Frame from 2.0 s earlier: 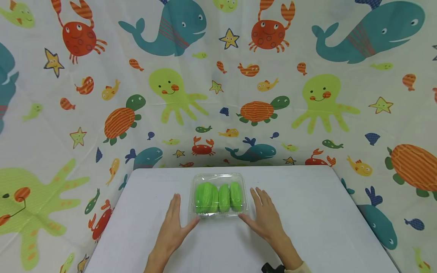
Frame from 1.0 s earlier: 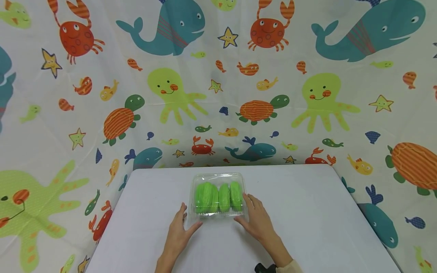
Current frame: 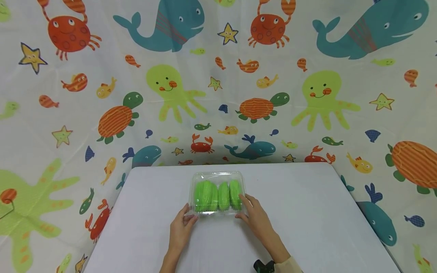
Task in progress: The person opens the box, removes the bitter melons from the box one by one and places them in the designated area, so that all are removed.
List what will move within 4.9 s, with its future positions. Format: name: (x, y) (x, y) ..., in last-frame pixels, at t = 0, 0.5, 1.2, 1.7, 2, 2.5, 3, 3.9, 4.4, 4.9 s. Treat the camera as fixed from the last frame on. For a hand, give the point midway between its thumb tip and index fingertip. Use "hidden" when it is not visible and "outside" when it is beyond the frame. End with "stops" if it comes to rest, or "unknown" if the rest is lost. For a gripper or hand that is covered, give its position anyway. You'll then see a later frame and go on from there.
clear plastic clamshell box: (218, 194) (218, 194) (217, 194) (217, 193) (217, 192) (217, 192) (218, 191) (217, 189) (217, 186) (217, 184)
right hand: (234, 207) (233, 206) (234, 206) (235, 205) (237, 202) (241, 202) (242, 195) (243, 178) (241, 167) (241, 165)

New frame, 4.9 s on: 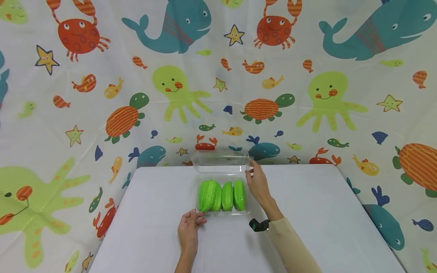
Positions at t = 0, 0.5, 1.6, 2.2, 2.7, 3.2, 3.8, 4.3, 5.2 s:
right hand: (245, 166) (243, 168) (236, 173) (227, 177) (221, 182) (214, 188) (208, 193) stops

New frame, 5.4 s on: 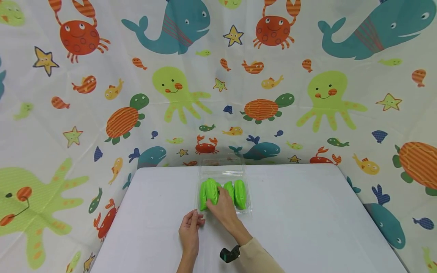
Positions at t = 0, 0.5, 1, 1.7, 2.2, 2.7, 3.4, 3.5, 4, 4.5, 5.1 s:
green bitter melon: (212, 191) (217, 187) (227, 184) (239, 181) (247, 182) (255, 183) (258, 188) stops
right hand: (209, 194) (214, 191) (224, 186) (237, 183) (246, 184) (253, 186) (258, 192) stops

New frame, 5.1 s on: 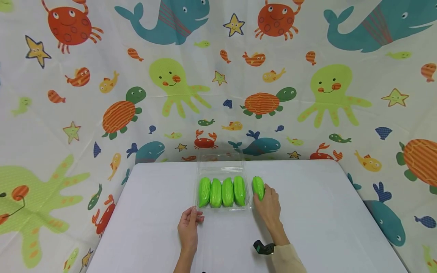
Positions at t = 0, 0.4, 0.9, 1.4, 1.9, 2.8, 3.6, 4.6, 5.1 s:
right hand: (258, 190) (258, 188) (257, 185) (252, 184) (244, 186) (236, 189) (235, 194) stops

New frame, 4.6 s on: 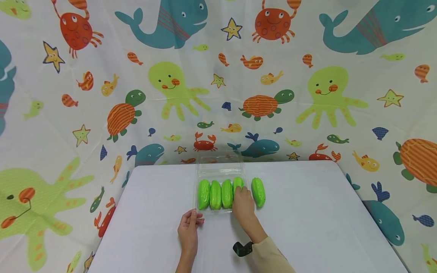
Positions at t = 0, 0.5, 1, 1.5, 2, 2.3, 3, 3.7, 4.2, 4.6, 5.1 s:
green bitter melon: (238, 190) (238, 189) (238, 189) (238, 189) (238, 187) (238, 185) (236, 184) (240, 184) (239, 183) (242, 180) (244, 179)
right hand: (234, 196) (234, 196) (233, 196) (234, 196) (235, 195) (235, 192) (235, 190) (239, 190) (238, 189) (241, 187) (242, 186)

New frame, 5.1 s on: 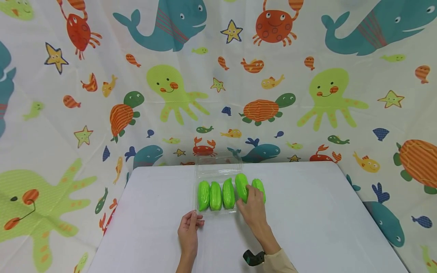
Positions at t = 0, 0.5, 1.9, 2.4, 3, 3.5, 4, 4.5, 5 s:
green bitter melon: (242, 187) (244, 187) (261, 194) (264, 194) (269, 194) (274, 194) (281, 193) (283, 195) (283, 198)
left hand: (191, 213) (190, 214) (193, 226) stops
right hand: (241, 194) (243, 195) (261, 201) (264, 201) (269, 202) (274, 202) (281, 202) (283, 203) (284, 205)

